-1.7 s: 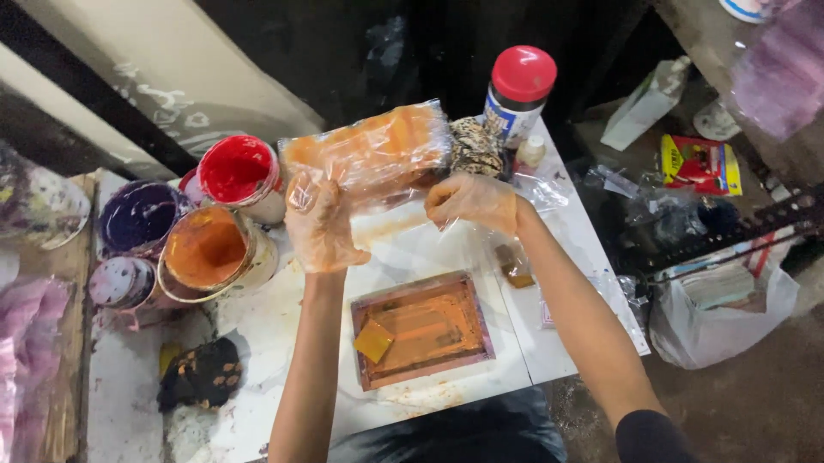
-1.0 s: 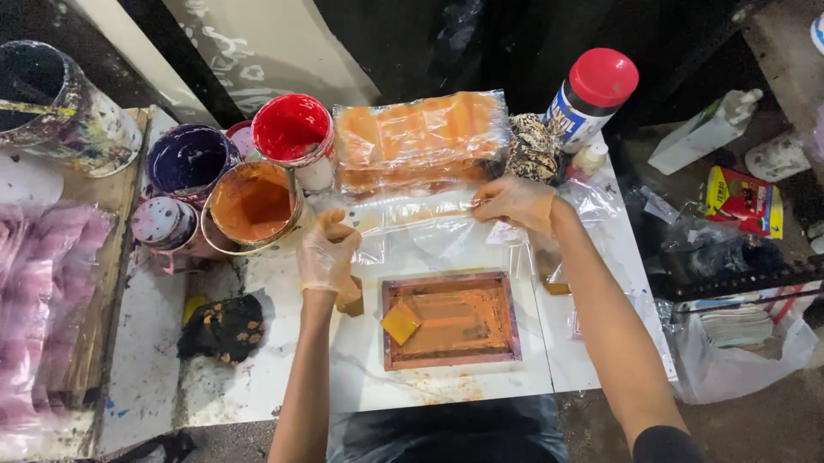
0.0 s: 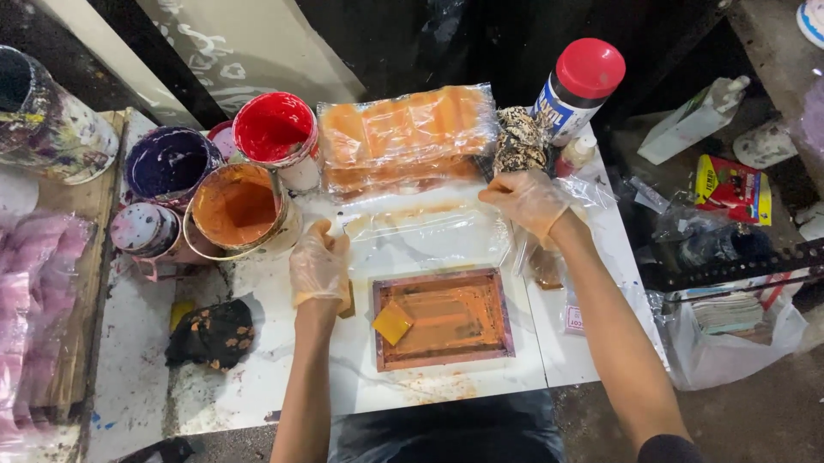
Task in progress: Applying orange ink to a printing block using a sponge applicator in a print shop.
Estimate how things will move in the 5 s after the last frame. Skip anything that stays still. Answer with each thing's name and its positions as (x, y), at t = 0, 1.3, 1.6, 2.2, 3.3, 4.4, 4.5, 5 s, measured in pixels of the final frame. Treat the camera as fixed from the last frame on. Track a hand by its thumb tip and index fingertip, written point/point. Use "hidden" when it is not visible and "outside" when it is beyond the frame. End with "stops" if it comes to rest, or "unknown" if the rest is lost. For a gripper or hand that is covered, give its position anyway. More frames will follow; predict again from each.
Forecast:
clear plastic sheet: hidden (587, 239) (609, 234) (569, 227) (437, 218) (404, 228) stops
left hand: (342, 239)/(330, 224) (565, 232)/(553, 235) (606, 208)/(588, 211) (571, 167)/(560, 177) (422, 172)/(418, 177) (340, 220)/(332, 220) (333, 216)/(327, 213) (333, 219)/(328, 203)
right hand: (483, 203)/(482, 204) (615, 164)/(598, 171) (655, 156)/(620, 169) (617, 170)/(611, 184) (469, 188)/(467, 184) (473, 213)/(480, 213) (475, 211)/(478, 211) (477, 203)/(470, 197)

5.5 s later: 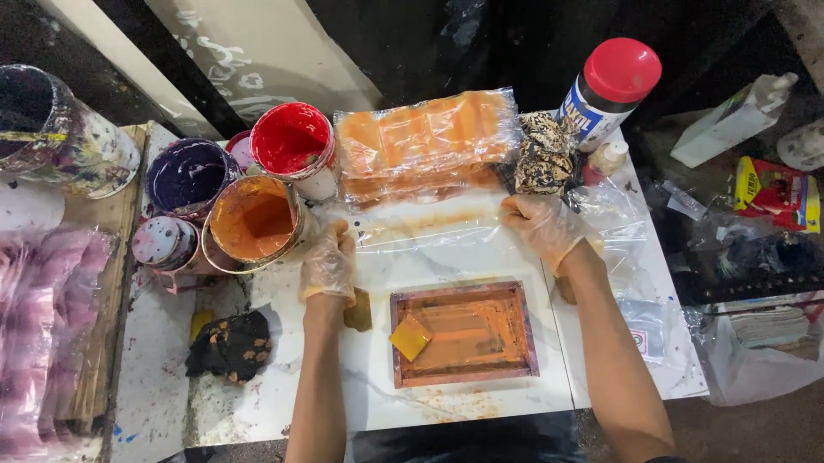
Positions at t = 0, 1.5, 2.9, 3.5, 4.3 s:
clear plastic sheet: (429, 240) (431, 241) (433, 241) (427, 277) (427, 277)
left hand: (348, 229)/(341, 229) (356, 239)/(351, 239) (358, 252)/(352, 230) (360, 173)/(368, 184) (331, 131)/(362, 135)
right hand: (506, 218)/(502, 210) (508, 215)/(501, 205) (506, 209)/(520, 215) (466, 158)/(452, 133) (418, 297)/(416, 280)

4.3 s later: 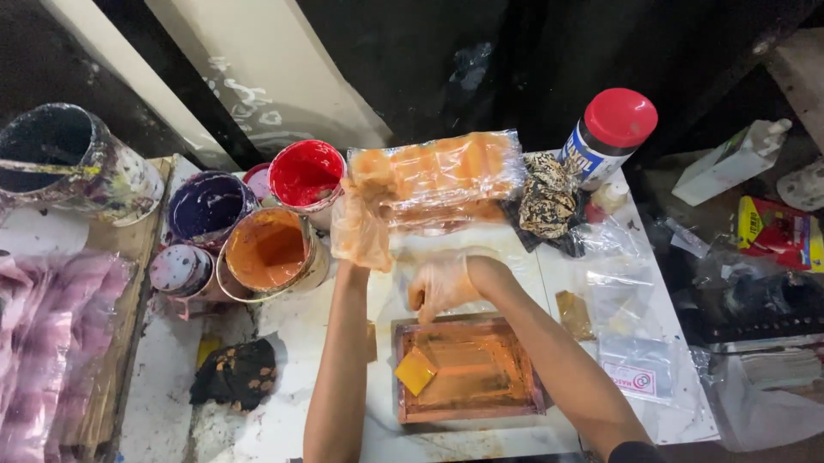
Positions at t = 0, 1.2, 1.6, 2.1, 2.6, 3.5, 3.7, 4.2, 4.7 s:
orange-inked screen printing frame: (467, 368) (453, 262) (455, 228) (433, 216) (436, 246) (425, 247) (427, 247) (421, 239) (419, 226)
yellow square sponge applicator: (416, 372) (424, 217) (448, 179) (433, 166) (459, 206) (451, 216) (453, 222) (451, 212) (437, 206)
left hand: (344, 169)/(374, 173) (345, 184)/(359, 171) (412, 202)/(402, 192) (407, 194)/(393, 192) (426, 219)/(420, 195) (416, 219)/(412, 186) (420, 221)/(414, 185) (399, 210)/(391, 178) (392, 202)/(381, 171)
right hand: (424, 330)/(422, 313) (488, 241)/(492, 252) (468, 195)/(477, 183) (486, 197)/(492, 195) (468, 197)/(467, 187) (453, 233)/(464, 207) (458, 233)/(465, 210) (459, 213)/(463, 211) (443, 210)/(450, 211)

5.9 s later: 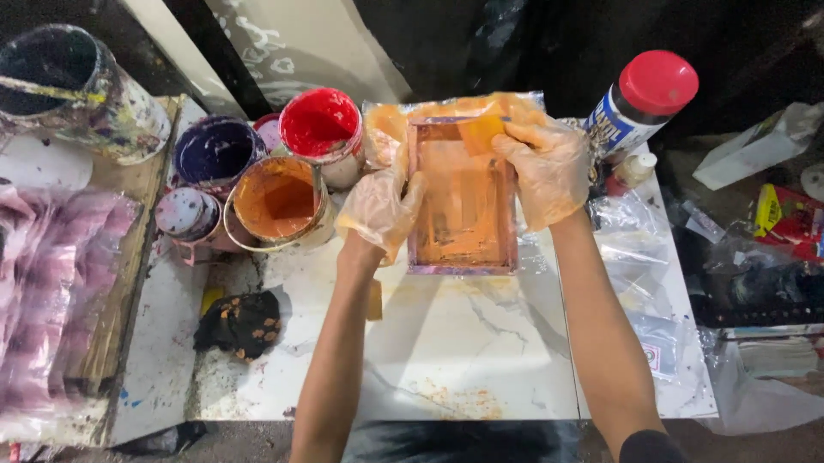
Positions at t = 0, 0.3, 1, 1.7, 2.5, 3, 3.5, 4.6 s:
orange-inked screen printing frame: (461, 197) (417, 230) (385, 254) (387, 250) stops
yellow square sponge applicator: (482, 134) (422, 179) (387, 213) (388, 207) (388, 205) (372, 194) (377, 240) (393, 276)
left hand: (425, 176)/(407, 160) (384, 233)/(380, 218) (359, 225)/(328, 225) (354, 223)/(341, 208) (355, 235)/(346, 232) (355, 243)/(345, 251) (353, 246)/(344, 260) (347, 242)/(340, 244)
right hand: (494, 142)/(507, 126) (432, 180)/(436, 168) (393, 215)/(396, 211) (393, 209)/(396, 206) (392, 208)/(396, 201) (378, 202)/(378, 204) (407, 248)/(396, 243) (410, 285)/(409, 290)

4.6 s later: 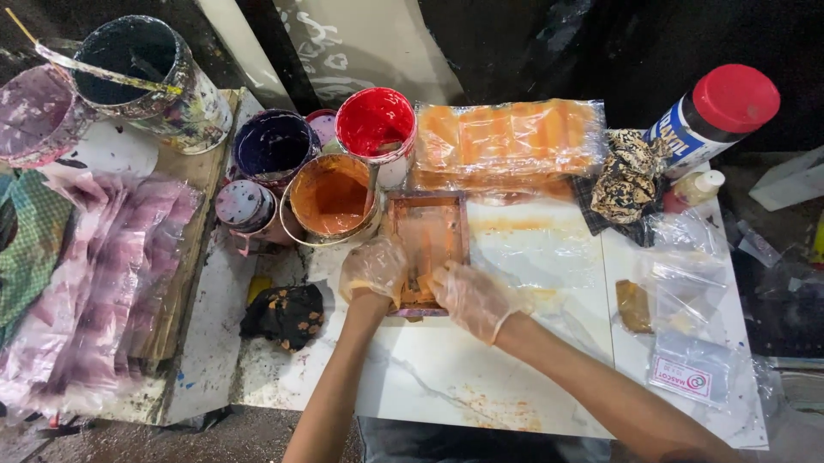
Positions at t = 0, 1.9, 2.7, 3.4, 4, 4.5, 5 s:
yellow square sponge applicator: (435, 282) (429, 247) (430, 256) (434, 280) (433, 272) (424, 217) (426, 291)
left hand: (392, 245)/(383, 246) (395, 257)/(388, 222) (402, 252)/(389, 262) (394, 262)/(387, 264) (391, 259)/(385, 269) stops
right hand: (451, 292)/(450, 297) (456, 224)/(428, 230) (456, 262)/(451, 242) (471, 294)/(432, 289) (464, 292)/(452, 289) (441, 230)/(435, 234) (466, 297)/(462, 298)

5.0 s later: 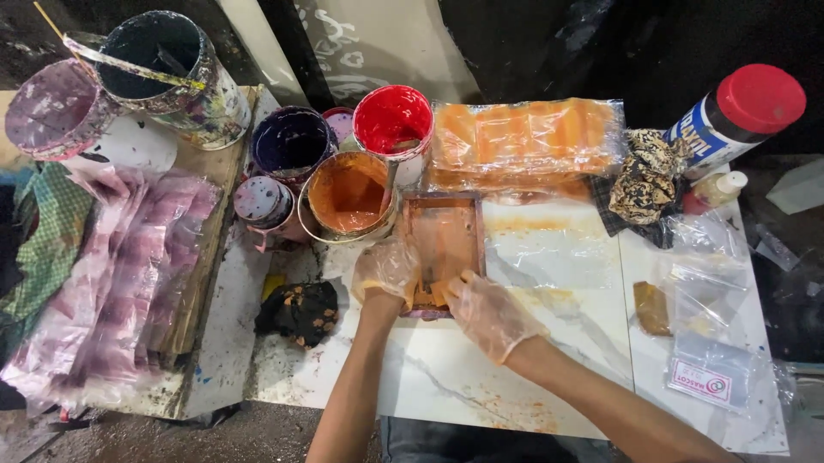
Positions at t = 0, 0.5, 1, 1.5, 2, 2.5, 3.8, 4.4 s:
yellow square sponge applicator: (443, 291) (433, 224) (453, 286) (445, 225) (461, 232) (457, 279) (456, 246) (459, 207)
left hand: (405, 257)/(405, 266) (408, 251)/(404, 259) (407, 254)/(406, 261) (414, 248)/(405, 259) (416, 246)/(407, 264) (410, 258)/(406, 265) (408, 260)/(401, 256) (422, 242)/(409, 255)
right hand: (483, 297)/(478, 298) (444, 231)/(445, 234) (467, 292)/(458, 294) (458, 238)/(455, 234) (479, 266)/(468, 258) (482, 293)/(481, 293) (456, 248)/(459, 262) (499, 189)/(488, 188)

